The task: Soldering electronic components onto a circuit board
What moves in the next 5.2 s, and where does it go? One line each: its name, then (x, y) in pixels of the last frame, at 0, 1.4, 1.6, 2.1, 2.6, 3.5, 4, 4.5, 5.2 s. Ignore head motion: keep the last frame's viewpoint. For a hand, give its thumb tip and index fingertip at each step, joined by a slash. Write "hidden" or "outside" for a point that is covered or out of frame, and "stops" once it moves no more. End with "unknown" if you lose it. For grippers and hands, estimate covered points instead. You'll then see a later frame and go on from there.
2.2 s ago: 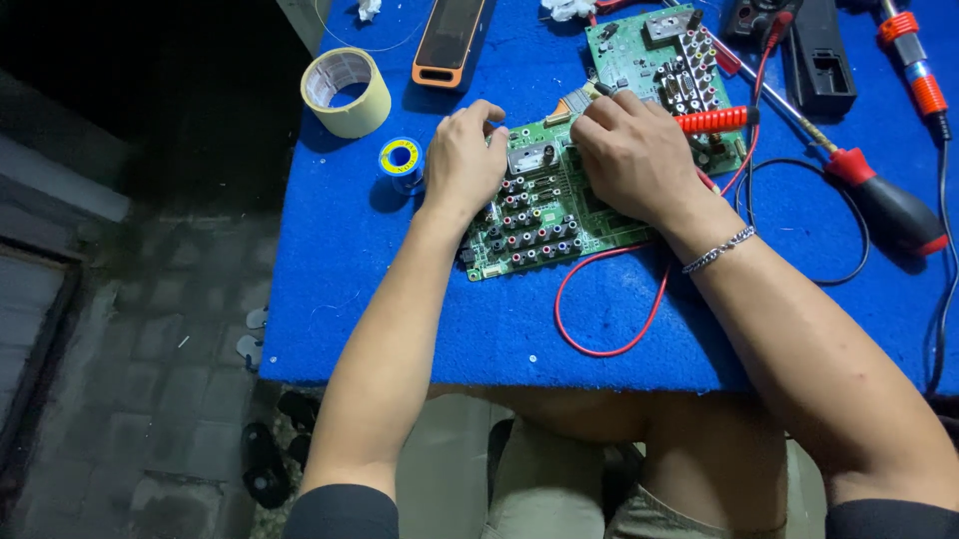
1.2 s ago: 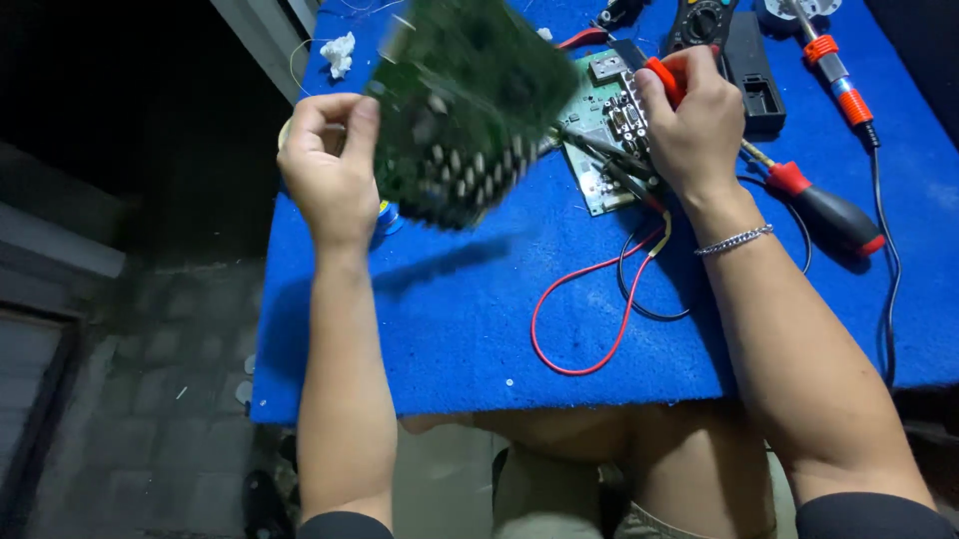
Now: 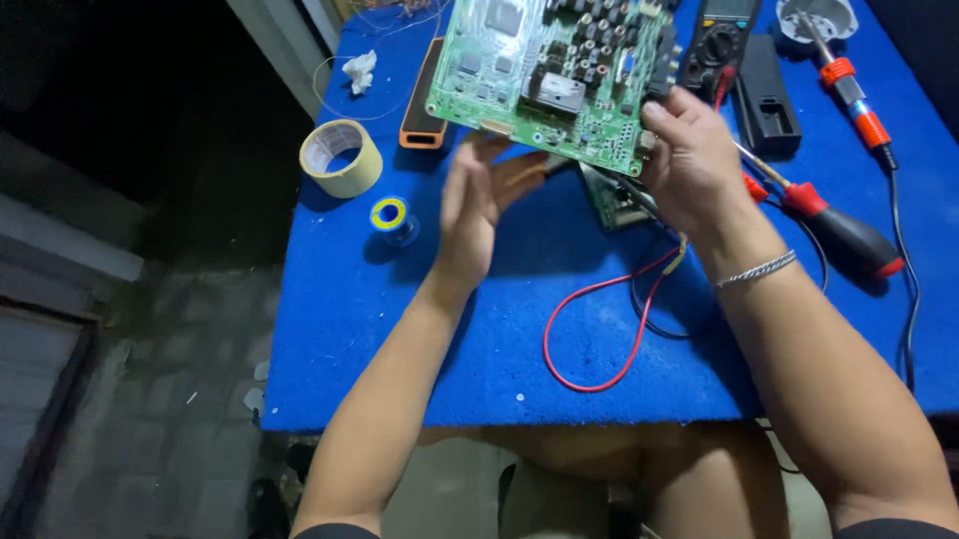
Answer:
green circuit board with large chip and RCA jacks: (551, 72) (574, 229) (576, 232) (578, 236) (554, 211) stops
orange soldering iron: (848, 93) (855, 107) (845, 93) (875, 81) (888, 46) (802, 53) (757, 94) (746, 106) (742, 110)
blue solder wire spool: (393, 220) (393, 220) (393, 220) (393, 220) (393, 220) (520, 140) (562, 179) (575, 182) (577, 183)
left hand: (473, 166)/(503, 137) (539, 209)/(499, 211) (535, 210)/(517, 172) (539, 206)/(504, 212) (516, 196)/(466, 219) (536, 131)/(528, 133) (572, 168)/(563, 165) (561, 184)/(576, 183) (568, 181)/(582, 179)
right hand: (642, 109)/(633, 85) (895, 116)/(841, 83) (885, 119)/(840, 78) (914, 77)/(887, 88) (942, 56)/(905, 38) (830, 28)/(799, 42) (775, 60)/(759, 86) (757, 73)/(753, 97) (753, 79)/(745, 97)

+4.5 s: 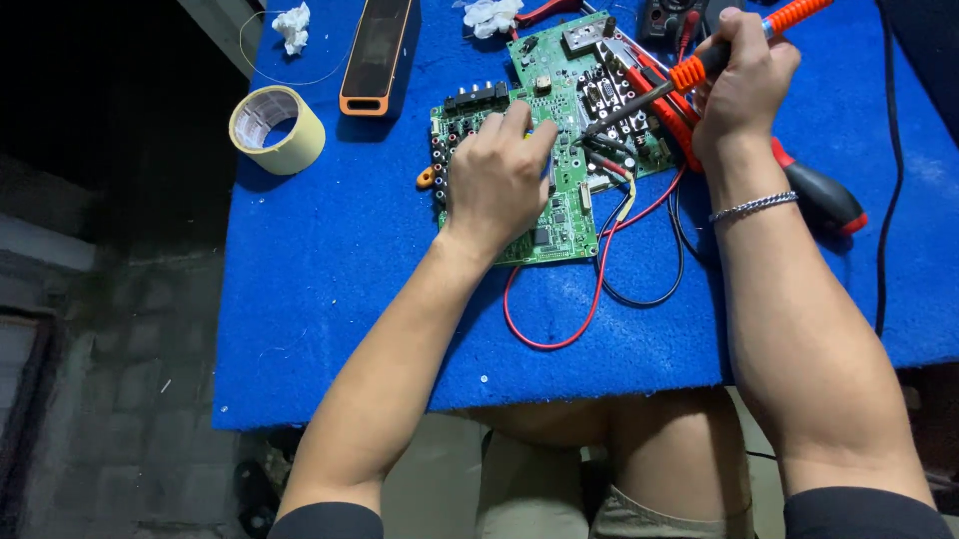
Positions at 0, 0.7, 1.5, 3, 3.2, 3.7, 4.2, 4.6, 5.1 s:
orange soldering iron: (716, 57) (712, 61) (724, 79) (720, 84) (722, 86) stops
blue solder wire spool: (532, 150) (535, 151) (536, 156) hidden hidden hidden hidden (528, 136) (477, 154)
left hand: (519, 152)/(535, 151) (527, 149)/(542, 146) (539, 151)/(544, 135) (532, 150)/(551, 140) (534, 150)/(552, 139) (535, 148)/(552, 140) (535, 147)/(552, 141) (531, 134)/(531, 118) (411, 116)/(368, 109)
right hand: (728, 18)/(724, 47) (723, 26)/(715, 46) (730, 49)/(731, 83) (732, 58)/(727, 82) (734, 57)/(725, 82) (739, 62)/(731, 80) (735, 63)/(727, 85) stops

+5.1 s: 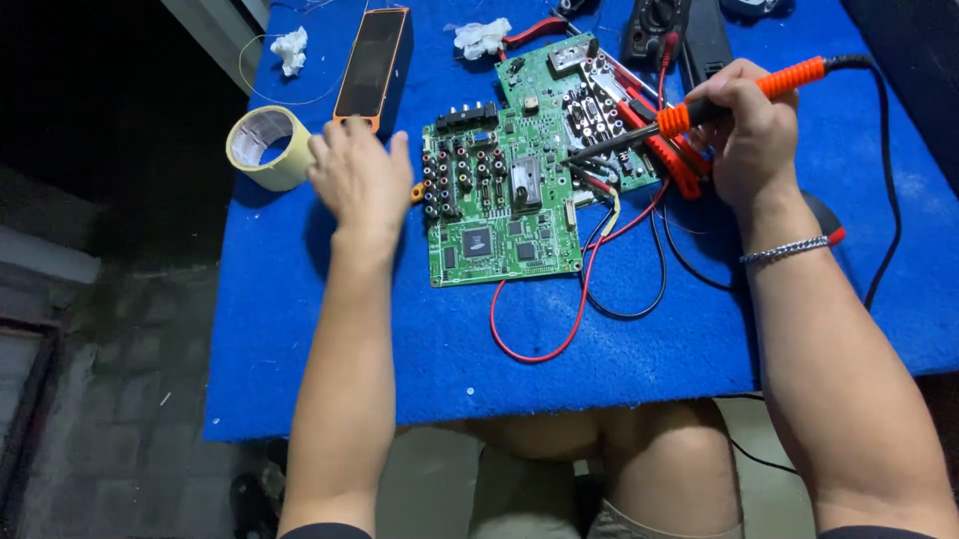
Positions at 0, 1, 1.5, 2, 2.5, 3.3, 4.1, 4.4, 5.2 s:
blue solder wire spool: (464, 172) (384, 201) stops
left hand: (403, 134)/(360, 128) (568, 208)/(522, 129) stops
right hand: (715, 89)/(701, 104) (704, 97)/(704, 107) (707, 92)/(701, 108) (703, 96)/(700, 110) (699, 98)/(701, 113) (707, 95)/(702, 106) (706, 106)/(701, 111) (709, 115)/(699, 113) (708, 105)/(704, 115)

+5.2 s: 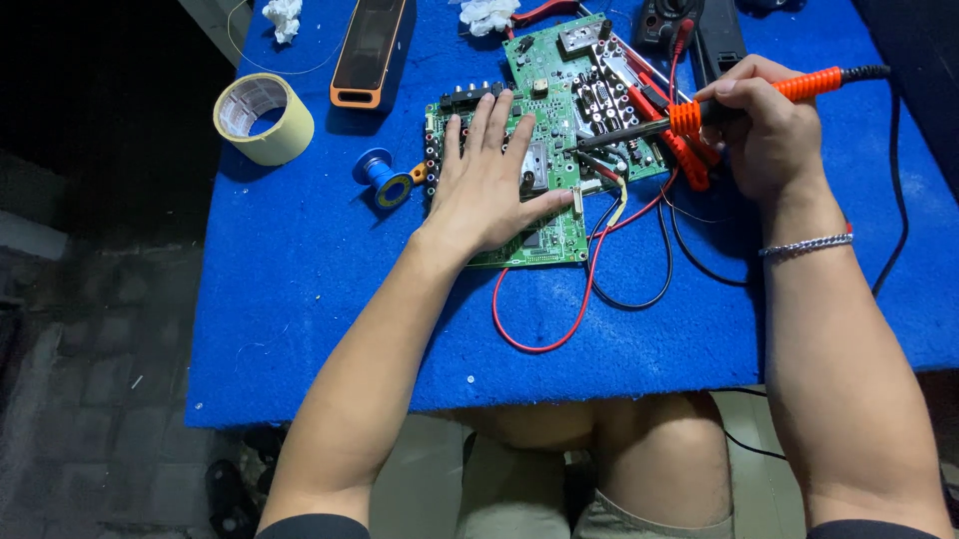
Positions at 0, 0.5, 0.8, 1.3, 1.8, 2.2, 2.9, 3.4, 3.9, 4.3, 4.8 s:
blue solder wire spool: (384, 178) (384, 178) (384, 178) (384, 178) (384, 178) (384, 178) (385, 176) (395, 139) (531, 124) (534, 121) (539, 129)
left hand: (575, 194)/(529, 110) (573, 193)/(530, 110) (574, 192)/(530, 110) (574, 193)/(529, 110) (575, 195)/(530, 112) (574, 196)/(529, 112) (375, 169)/(359, 135) (397, 128)/(384, 120) (529, 151)/(536, 92) (529, 138)/(535, 83) (535, 149)/(545, 80)

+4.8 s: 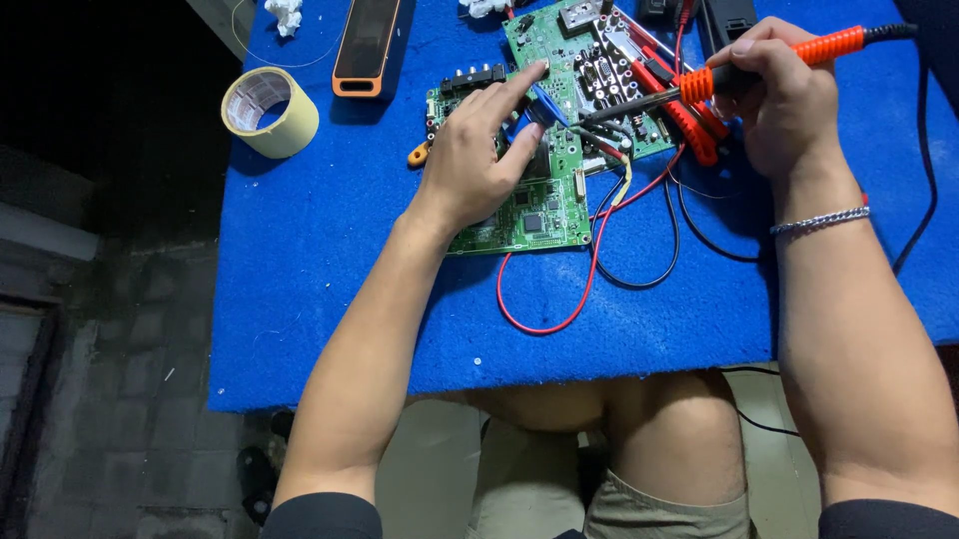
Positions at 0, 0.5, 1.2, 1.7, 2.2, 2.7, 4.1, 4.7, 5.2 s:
blue solder wire spool: (536, 111) (539, 116) (541, 115) (544, 117) (547, 118) (549, 117) (553, 121) (415, 92) hidden
left hand: (534, 132)/(541, 60) (541, 134)/(545, 64) (541, 137)/(547, 67) (546, 137)/(550, 69) (548, 139)/(553, 72) (548, 137)/(554, 67) (554, 141)/(557, 74) (417, 109)/(400, 83) (405, 143)/(352, 103)
right hand: (741, 53)/(730, 68) (739, 50)/(729, 68) (730, 54)/(721, 69) (731, 58)/(723, 71) (730, 56)/(719, 71) (729, 55)/(718, 70) (730, 57)/(718, 70) (723, 67)/(719, 77) (715, 67)/(717, 81)

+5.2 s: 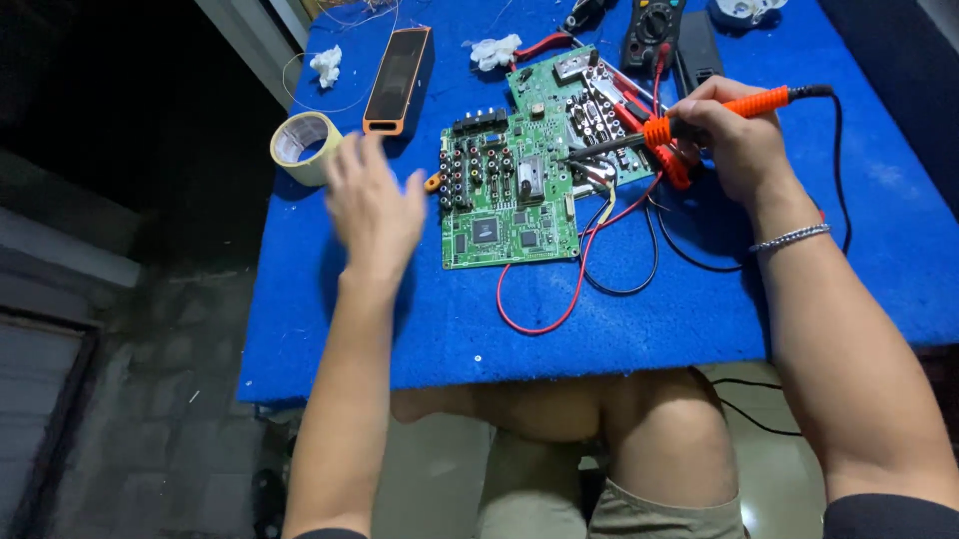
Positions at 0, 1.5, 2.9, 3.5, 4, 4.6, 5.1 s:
left hand: (421, 173)/(379, 141) (527, 136)/(498, 105) stops
right hand: (681, 108)/(683, 119) (687, 127)/(683, 124) (689, 126)/(685, 128) (694, 121)/(688, 123) (693, 122)/(688, 123) (692, 117)/(684, 122) (705, 111)/(701, 116)

